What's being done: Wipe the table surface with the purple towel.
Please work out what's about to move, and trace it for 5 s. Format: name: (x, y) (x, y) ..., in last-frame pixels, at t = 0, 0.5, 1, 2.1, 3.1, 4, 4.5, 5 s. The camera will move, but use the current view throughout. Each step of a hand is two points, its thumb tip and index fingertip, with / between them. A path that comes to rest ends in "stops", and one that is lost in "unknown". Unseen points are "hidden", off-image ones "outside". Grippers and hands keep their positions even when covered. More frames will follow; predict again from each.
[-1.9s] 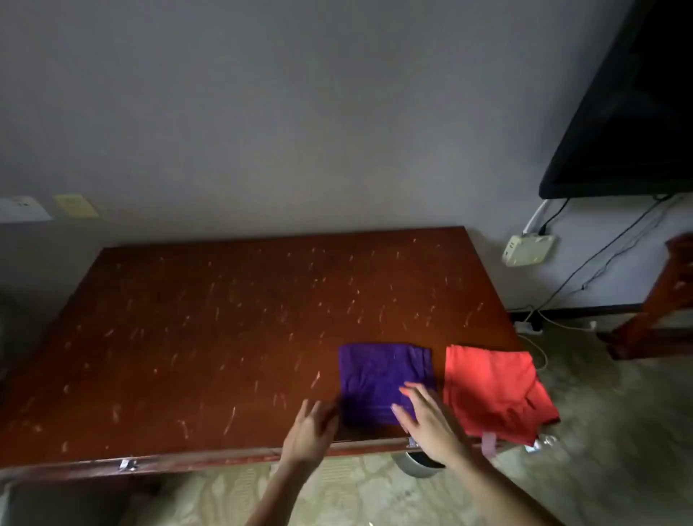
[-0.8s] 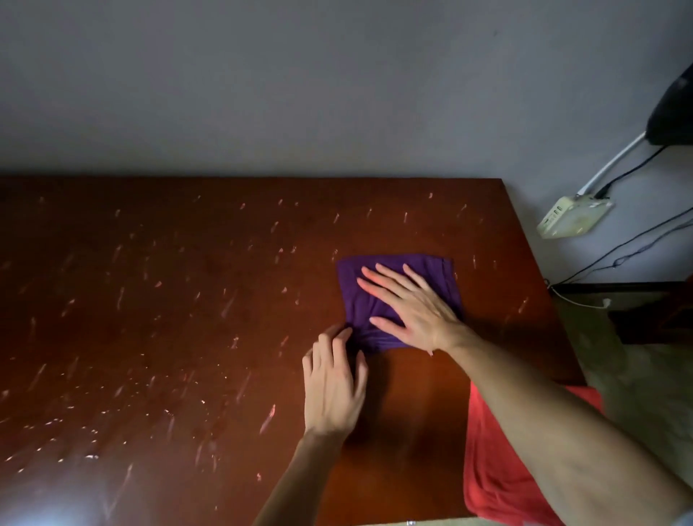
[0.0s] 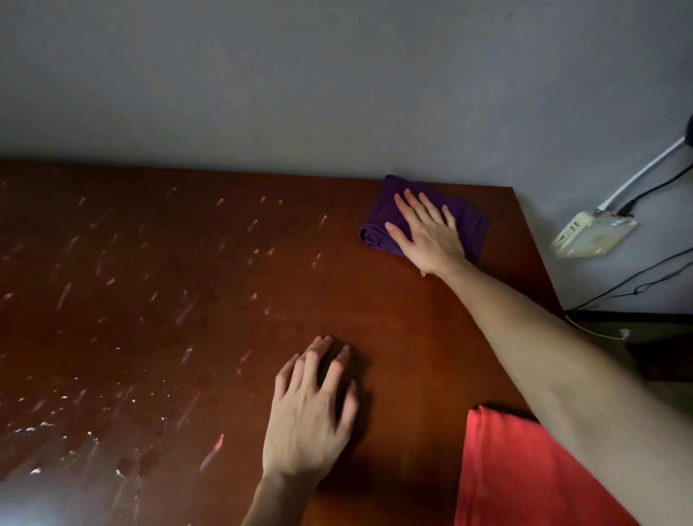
purple towel: (424, 222) (495, 336) (486, 220) (461, 256) (345, 434) (310, 229) (313, 227) (177, 516)
left hand: (352, 386)/(347, 351) (363, 370)/(351, 343) (383, 344)/(381, 314) (381, 344)/(378, 313) (209, 428)/(216, 410) (143, 458)/(167, 414) (141, 461)/(165, 417) (26, 489)/(36, 470)
right hand: (389, 223)/(397, 194) (465, 355)/(453, 304) (473, 233)/(461, 204) (442, 281)/(422, 244) (283, 459)/(305, 389) (284, 249)/(283, 216) (272, 228)/(293, 198) outside/(140, 466)

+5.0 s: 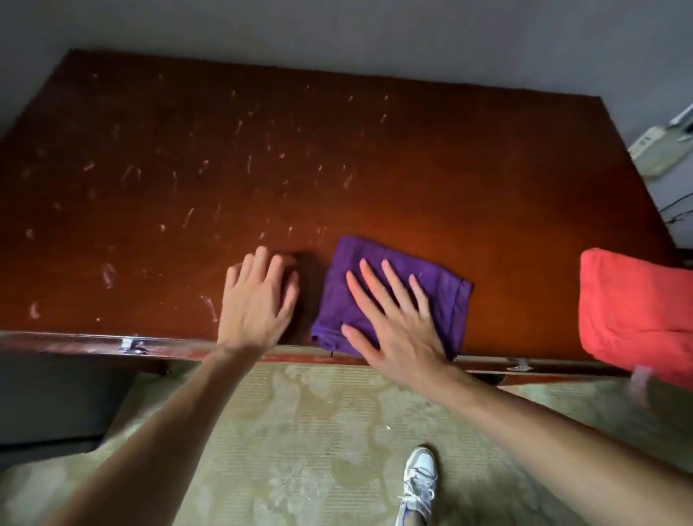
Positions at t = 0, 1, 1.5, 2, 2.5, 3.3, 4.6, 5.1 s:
purple towel: (393, 300) (373, 95) (361, 175) (304, 292) (289, 156) (300, 114) (205, 145) (238, 90)
left hand: (293, 275)/(287, 271) (266, 305)/(270, 263) (260, 285)/(256, 264) (190, 287)/(188, 268) (195, 283)/(205, 261) (186, 280)/(192, 256) (115, 277)/(131, 259) (100, 287)/(125, 269)
right hand: (350, 324)/(356, 274) (349, 105)/(345, 83) (317, 179)/(334, 146) (260, 326)/(263, 269) (268, 183)/(258, 151) (262, 121)/(280, 95) (201, 171)/(181, 141) (201, 103)/(214, 77)

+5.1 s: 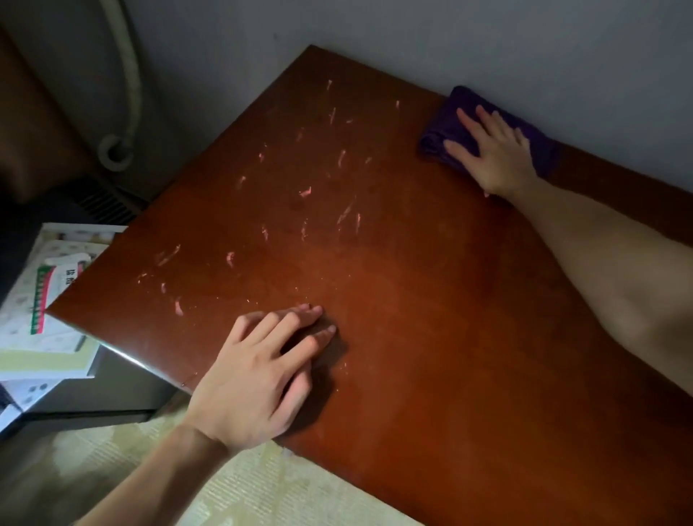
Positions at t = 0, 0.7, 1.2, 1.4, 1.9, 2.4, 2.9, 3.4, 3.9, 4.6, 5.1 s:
purple towel: (489, 138) (376, 328) (334, 306) (341, 242) (383, 96) (378, 157) (230, 329) (233, 237) (294, 80) (246, 192) (156, 309)
left hand: (311, 361)/(327, 332) (277, 335)/(275, 335) (198, 289)/(218, 265) (199, 290)/(219, 266) (203, 294)/(225, 269) (190, 285)/(208, 254) (133, 259)/(153, 243) (146, 250)/(164, 223) (155, 251)/(171, 228) (113, 228)/(117, 215) (137, 239)/(163, 215)
right hand: (443, 142)/(458, 112) (309, 327)/(350, 270) (301, 339)/(292, 276) (324, 282)/(305, 227) (345, 106)/(356, 80) (332, 144)/(360, 117) (166, 348)/(200, 285) (218, 278)/(198, 222) (262, 95)/(269, 69) (185, 211)/(220, 166) (162, 253)/(210, 247)

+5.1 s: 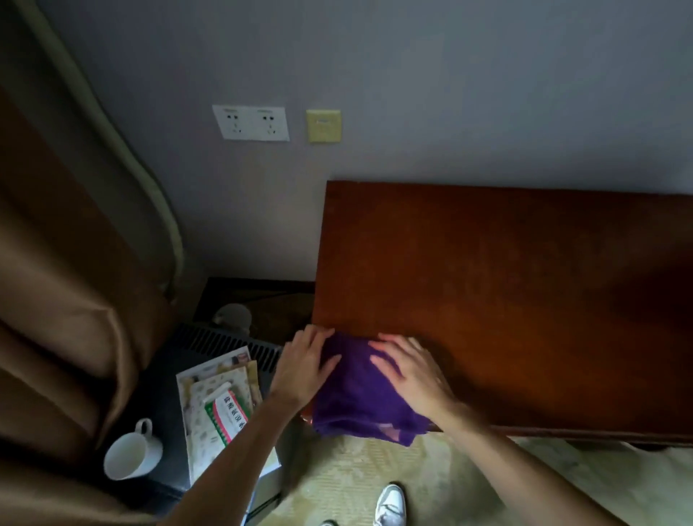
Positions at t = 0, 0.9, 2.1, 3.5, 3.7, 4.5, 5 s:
purple towel: (369, 388) (349, 287) (362, 353) (418, 395) (429, 393) (432, 210) (471, 306)
left hand: (340, 354)/(332, 334) (311, 329)/(326, 305) (301, 357)/(300, 350) (353, 333)/(352, 328) (366, 341)/(360, 325) (394, 327)/(391, 306) (398, 331)/(393, 308)
right hand: (373, 356)/(373, 342) (375, 316)/(375, 298) (341, 374)/(322, 340) (388, 408)/(390, 362) (406, 410)/(392, 366) (415, 210)/(410, 190) (445, 302)/(454, 272)

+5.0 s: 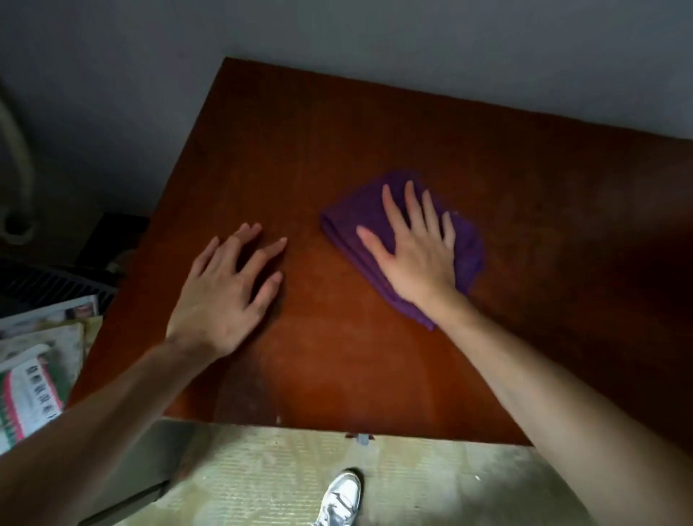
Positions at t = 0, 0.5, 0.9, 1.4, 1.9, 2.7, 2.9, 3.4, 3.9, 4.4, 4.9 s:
purple towel: (406, 246) (455, 344) (475, 184) (472, 128) (543, 338) (558, 175) (555, 147) (599, 215) (686, 384) (649, 212) (642, 152)
left hand: (277, 272)/(281, 239) (359, 263)/(349, 241) (370, 262)/(361, 234) (375, 265)/(371, 232) (377, 268)/(366, 238) (525, 307)/(515, 277) (526, 308)/(521, 276) (533, 313)/(524, 280) (554, 315)/(536, 287) (639, 318)/(612, 285) (643, 320)/(616, 285)
right hand: (365, 236)/(388, 195) (420, 351)/(407, 293) (449, 186)/(433, 154) (448, 119)/(451, 94) (503, 333)/(508, 278) (542, 174)/(522, 147) (539, 147)/(524, 121) (577, 201)/(585, 173) (650, 393)/(642, 328) (627, 214)/(609, 181) (632, 146)/(625, 123)

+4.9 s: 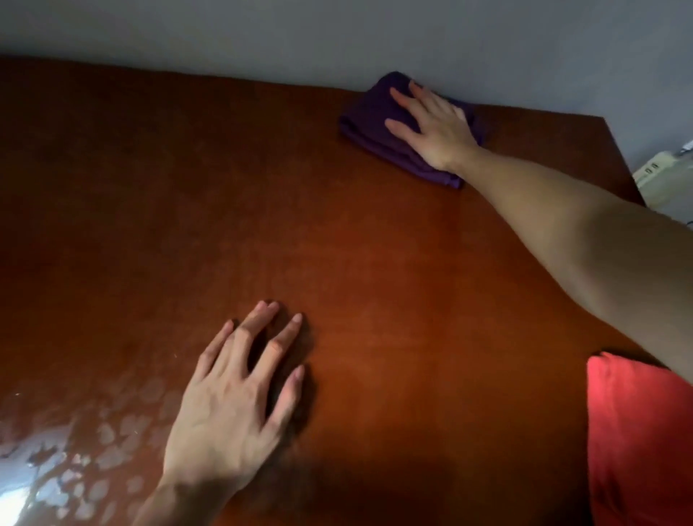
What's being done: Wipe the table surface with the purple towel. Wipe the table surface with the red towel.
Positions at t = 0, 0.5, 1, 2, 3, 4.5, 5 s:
purple towel: (412, 129) (479, 286) (502, 367) (603, 216) (511, 143) (478, 475) (482, 443)
red towel: (644, 445) (644, 445) (644, 445) (644, 445) (644, 445) (644, 448) (586, 287)
left hand: (298, 368)/(295, 316) (301, 379)/(295, 321) (409, 344)/(403, 307) (472, 317)/(452, 273) (409, 295)/(393, 257) (531, 480)/(516, 427) (474, 284)/(468, 259)
right hand: (387, 122)/(393, 92) (448, 277)/(470, 228) (474, 372)/(475, 307) (579, 205)/(594, 169) (480, 124)/(506, 100) (637, 473)/(628, 393) (586, 287)/(558, 248)

